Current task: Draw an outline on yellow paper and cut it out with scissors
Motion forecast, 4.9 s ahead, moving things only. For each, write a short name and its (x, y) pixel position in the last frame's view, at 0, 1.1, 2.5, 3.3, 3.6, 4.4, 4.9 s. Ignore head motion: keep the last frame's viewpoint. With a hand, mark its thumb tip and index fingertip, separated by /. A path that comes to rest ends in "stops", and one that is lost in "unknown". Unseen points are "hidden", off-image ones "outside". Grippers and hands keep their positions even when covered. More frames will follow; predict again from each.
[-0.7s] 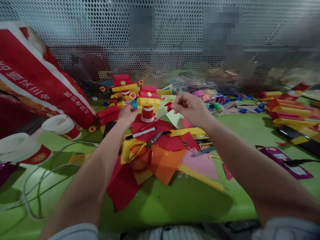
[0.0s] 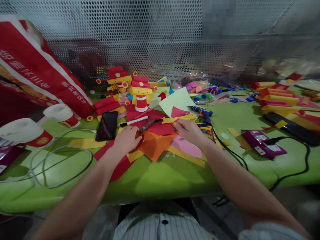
yellow paper sheet: (135, 155) (135, 155) (135, 155) (133, 150) (135, 147) (170, 91) (159, 137)
red-handled scissors: (142, 131) (142, 131) (142, 131) (139, 129) (138, 128) (137, 127) (130, 130)
left hand: (140, 136)/(138, 132) (142, 137)/(141, 133) (134, 142)/(138, 133) (132, 139)/(138, 127) (131, 137)/(137, 126) (129, 136)/(138, 127) (128, 131)/(132, 123)
right hand: (174, 124)/(182, 130) (173, 125)/(178, 129) (140, 161)/(139, 161) (140, 154)/(140, 154) (143, 150)/(141, 152) (181, 122)/(178, 118) (149, 155)/(146, 154)

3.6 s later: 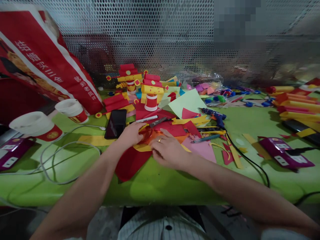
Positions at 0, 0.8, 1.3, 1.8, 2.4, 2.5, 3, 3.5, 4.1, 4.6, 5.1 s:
yellow paper sheet: (145, 147) (198, 88) (169, 137) (170, 134) (170, 137) (170, 137) (171, 138) (170, 138) (163, 133) (165, 134) (168, 133)
black pen: (167, 119) (167, 119) (167, 119) (167, 119) (164, 118) (163, 119) (165, 120) (177, 121) (179, 125) (176, 127) (179, 129)
left hand: (140, 136)/(146, 125) (138, 135)/(147, 126) (138, 130)/(142, 122) (165, 145)/(167, 144) (165, 155)/(168, 146) (164, 156)/(168, 145) (165, 156)/(167, 146) (161, 149)/(163, 141) (176, 170)/(172, 153) (184, 184)/(176, 158) (179, 175)/(171, 154)
right hand: (154, 151)/(152, 152) (208, 123)/(208, 119) (160, 156)/(155, 155) (158, 163)/(160, 160) (172, 119)/(169, 120) (171, 119)/(169, 121) (172, 117)/(169, 116) (176, 122)/(173, 119) (178, 122)/(181, 124) (174, 126)/(170, 127) (169, 131)/(172, 131)

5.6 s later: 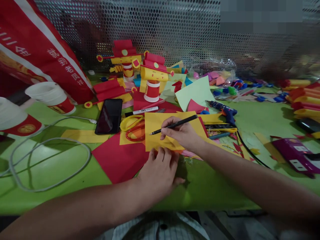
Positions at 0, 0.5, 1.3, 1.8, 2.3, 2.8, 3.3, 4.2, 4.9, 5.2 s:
yellow paper sheet: (171, 132) (180, 131) stops
black pen: (174, 125) (183, 128) (173, 127) (173, 128) (172, 129) (172, 129) (172, 129) (173, 129) stops
right hand: (162, 130)/(165, 129) (167, 132)/(168, 129) (160, 135)/(162, 135) (159, 136)/(161, 136) (159, 136)/(161, 136) (159, 137)/(161, 137) (160, 137)/(162, 138) (161, 138)/(163, 139) stops

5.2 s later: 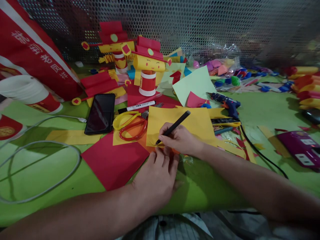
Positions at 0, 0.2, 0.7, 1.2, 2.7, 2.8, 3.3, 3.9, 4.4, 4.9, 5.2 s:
black pen: (173, 127) (173, 127) (175, 127) (177, 127) (181, 123) (181, 123) (181, 122) (181, 123) (177, 124) (173, 126) (172, 127)
right hand: (159, 138)/(161, 138) (160, 138)/(162, 138) (163, 138)/(164, 138) (163, 138)/(166, 138) (168, 134)/(170, 134) (168, 134)/(170, 134) (169, 133)/(170, 134) (168, 132)/(171, 133) (161, 133)/(164, 134) (156, 136)/(159, 135) (156, 137)/(158, 137)

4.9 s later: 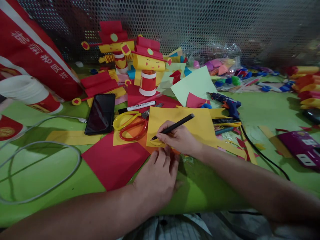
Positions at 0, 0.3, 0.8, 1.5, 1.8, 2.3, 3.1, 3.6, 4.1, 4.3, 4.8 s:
black pen: (173, 127) (172, 127) (171, 128) (174, 127) (174, 127) (176, 127) (177, 126) (178, 125) stops
right hand: (157, 136)/(160, 136) (156, 137)/(159, 137) (156, 137)/(158, 137) (158, 136)/(160, 136) (159, 136)/(161, 136) (160, 136)/(162, 136) (161, 135)/(164, 136) (162, 134)/(165, 135) stops

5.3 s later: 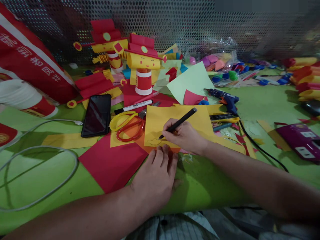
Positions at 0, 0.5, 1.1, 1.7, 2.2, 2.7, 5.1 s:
red-handled scissors: (138, 122) (138, 122) (138, 122) (138, 122) (138, 122) (138, 122) (120, 100)
left hand: (176, 177)/(174, 154) (178, 177)/(174, 154) (178, 176)/(174, 154) (178, 178)/(173, 154) (176, 177)/(174, 154) (177, 178)/(174, 154) (122, 127)/(126, 105)

